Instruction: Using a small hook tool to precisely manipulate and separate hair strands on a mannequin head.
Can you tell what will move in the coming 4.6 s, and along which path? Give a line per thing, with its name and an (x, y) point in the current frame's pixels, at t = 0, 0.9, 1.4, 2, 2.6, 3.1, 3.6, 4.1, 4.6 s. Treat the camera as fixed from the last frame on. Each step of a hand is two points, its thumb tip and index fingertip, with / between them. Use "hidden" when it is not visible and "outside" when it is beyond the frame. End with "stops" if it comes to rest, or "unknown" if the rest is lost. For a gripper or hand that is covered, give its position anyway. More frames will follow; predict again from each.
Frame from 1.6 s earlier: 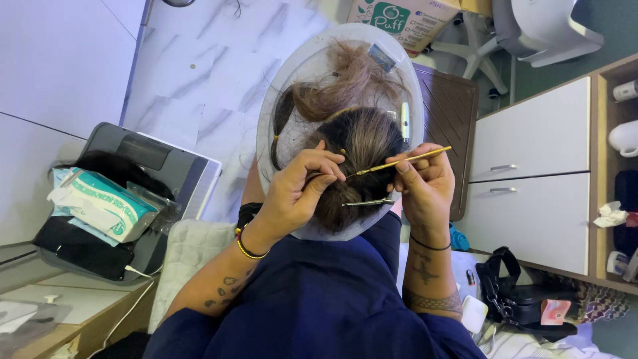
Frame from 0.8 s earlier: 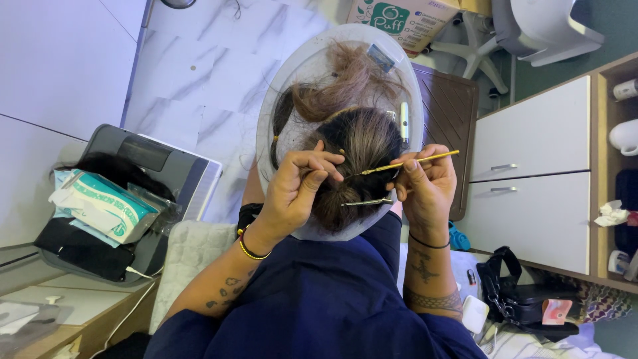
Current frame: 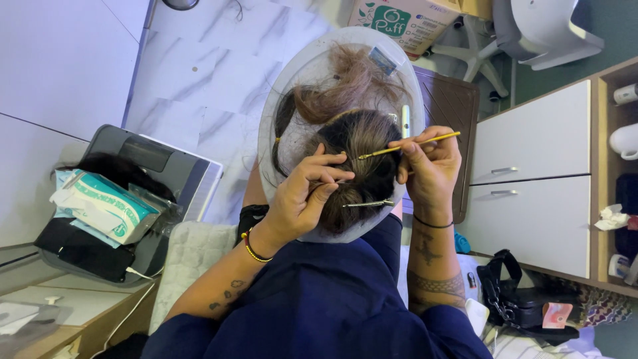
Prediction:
gold-handled hook tool: (409, 146) (443, 147) (412, 177) (405, 166) (402, 168) (402, 169) (408, 175) (412, 156) (411, 120)
left hand: (336, 184)/(333, 186) (361, 210)/(358, 209) (361, 210)/(357, 210) (360, 210)/(356, 211) (346, 176)/(344, 173) (333, 172)/(331, 176) (341, 174)/(341, 178) (341, 181)/(338, 183) (367, 214)/(362, 213)
right hand: (409, 141)/(425, 138) (452, 145)/(455, 147) (413, 177)/(428, 171) (411, 164)/(418, 161) (402, 168)/(414, 162) (402, 168)/(414, 162) (408, 175)/(423, 171) (412, 153)/(428, 151) (408, 117)/(424, 117)

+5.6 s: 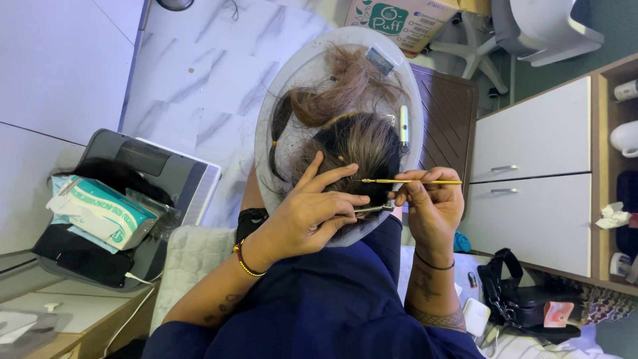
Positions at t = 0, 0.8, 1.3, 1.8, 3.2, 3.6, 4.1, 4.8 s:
gold-handled hook tool: (411, 182) (400, 173) (398, 174) (402, 173) (407, 131) (418, 115) (414, 180) (411, 182)
left hand: (360, 219)/(355, 219) (348, 209)/(343, 209) (340, 189)/(338, 187) (333, 182)/(333, 187) (336, 194)/(333, 195) (365, 223)/(360, 222) stops
right hand: (415, 183)/(431, 177) (404, 172)/(415, 164) (402, 172)/(413, 165) (405, 173)/(419, 165) (410, 126)/(423, 123) (419, 109)/(427, 113) (418, 181)/(431, 175) (414, 183)/(428, 178)

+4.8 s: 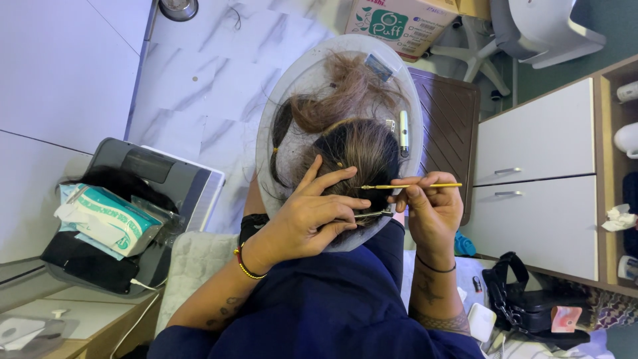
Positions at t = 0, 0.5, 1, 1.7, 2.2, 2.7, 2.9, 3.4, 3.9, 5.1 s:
gold-handled hook tool: (411, 186) (400, 179) (400, 180) (409, 183) (410, 189) (415, 151) (420, 124) (412, 189) (409, 188) (401, 182)
left hand: (360, 225)/(355, 224) (350, 218)/(347, 218) (340, 194)/(340, 195) (336, 191)/(333, 195) (335, 188)/(333, 191) (340, 198)/(336, 200) (333, 214)/(332, 213) (364, 228)/(361, 226) (363, 227)/(359, 226) (332, 189)/(331, 192)
right hand: (413, 187)/(427, 182) (404, 177)/(413, 171) (403, 179)/(414, 173) (412, 181)/(424, 177) (417, 184)/(425, 183) (415, 148)/(431, 146) (419, 119)/(429, 122) (418, 190)/(430, 181) (415, 190)/(427, 183) (403, 180)/(413, 175)

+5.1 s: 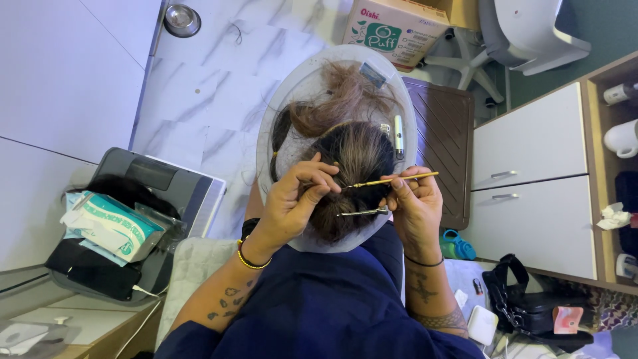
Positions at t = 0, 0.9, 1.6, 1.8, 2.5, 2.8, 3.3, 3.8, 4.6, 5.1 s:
gold-handled hook tool: (395, 181) (405, 184) (432, 148) (410, 185) (403, 185) (394, 180) (396, 181) (399, 185) (411, 144) (449, 147)
left hand: (327, 184)/(327, 187) (335, 184)/(333, 188) (362, 220)/(356, 219) (361, 218)/(356, 218) (359, 218)/(354, 218) (356, 218)/(351, 218) (331, 183)/(332, 185) (337, 185)/(337, 189) (331, 191)/(327, 189) (365, 211)/(357, 210)
right hand: (397, 178)/(406, 174) (411, 181)/(420, 179) (436, 145)/(441, 148) (416, 185)/(427, 179) (407, 185)/(417, 181) (398, 178)/(406, 174) (398, 180)/(408, 175) (402, 185)/(414, 181) (412, 141)/(424, 140) (437, 155)/(431, 146)

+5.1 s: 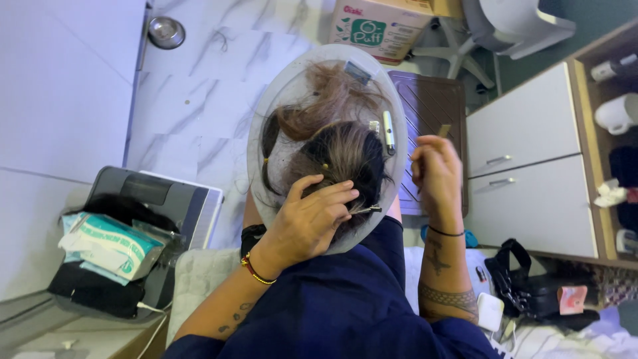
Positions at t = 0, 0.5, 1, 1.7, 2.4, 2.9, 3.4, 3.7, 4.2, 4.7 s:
gold-handled hook tool: (439, 140) hidden hidden (387, 190) (391, 190) (393, 189) (422, 184) (395, 194) (377, 161) (412, 161)
silver metal comb: (374, 127) (374, 127) (380, 133) (377, 169) (437, 116) (394, 159) (421, 154) (403, 158) (384, 132) (403, 125)
left hand: (357, 213)/(349, 213) (345, 230)/(343, 228) (333, 277)/(335, 277) (347, 236)/(347, 231) (349, 236)/(347, 232) (340, 235)/(342, 236) (340, 234)/(340, 236) (340, 234)/(340, 236) (350, 234)/(346, 233) (347, 233)/(345, 231)
right hand: (428, 149)/(421, 140) (381, 165)/(385, 149) (380, 152)/(386, 157) (387, 178)/(372, 182) (434, 117)/(427, 112) (395, 181)/(381, 171) (421, 169)/(410, 166) (402, 178)/(384, 175) (385, 148)/(368, 146) (408, 141)/(401, 144)

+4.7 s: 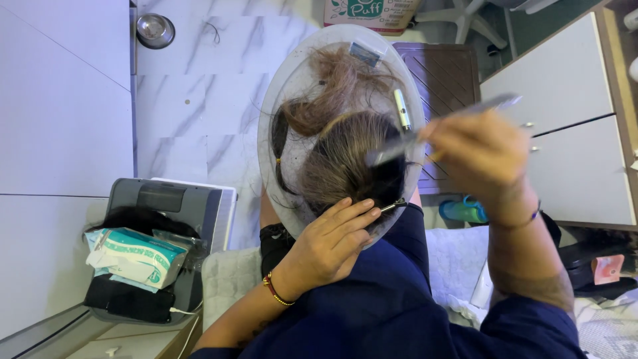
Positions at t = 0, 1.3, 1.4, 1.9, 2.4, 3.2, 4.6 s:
gold-handled hook tool: (441, 154) (471, 141) (462, 174) (431, 109) (399, 134) (407, 219) (405, 242)
silver metal comb: (444, 130) (459, 113) (445, 152) (404, 80) hidden hidden hidden
left hand: (375, 237)/(372, 234) (370, 237)/(364, 239) (372, 235)/(365, 238) (377, 235)/(373, 233) (368, 264)/(365, 258) (368, 244)/(368, 242) (373, 251)/(375, 253)
right hand: (435, 133)/(426, 135) (455, 128)/(449, 118) (442, 155)/(440, 153) (413, 95)/(415, 94) (387, 135)/(386, 127) (380, 242)/(377, 224) (378, 250)/(383, 248)

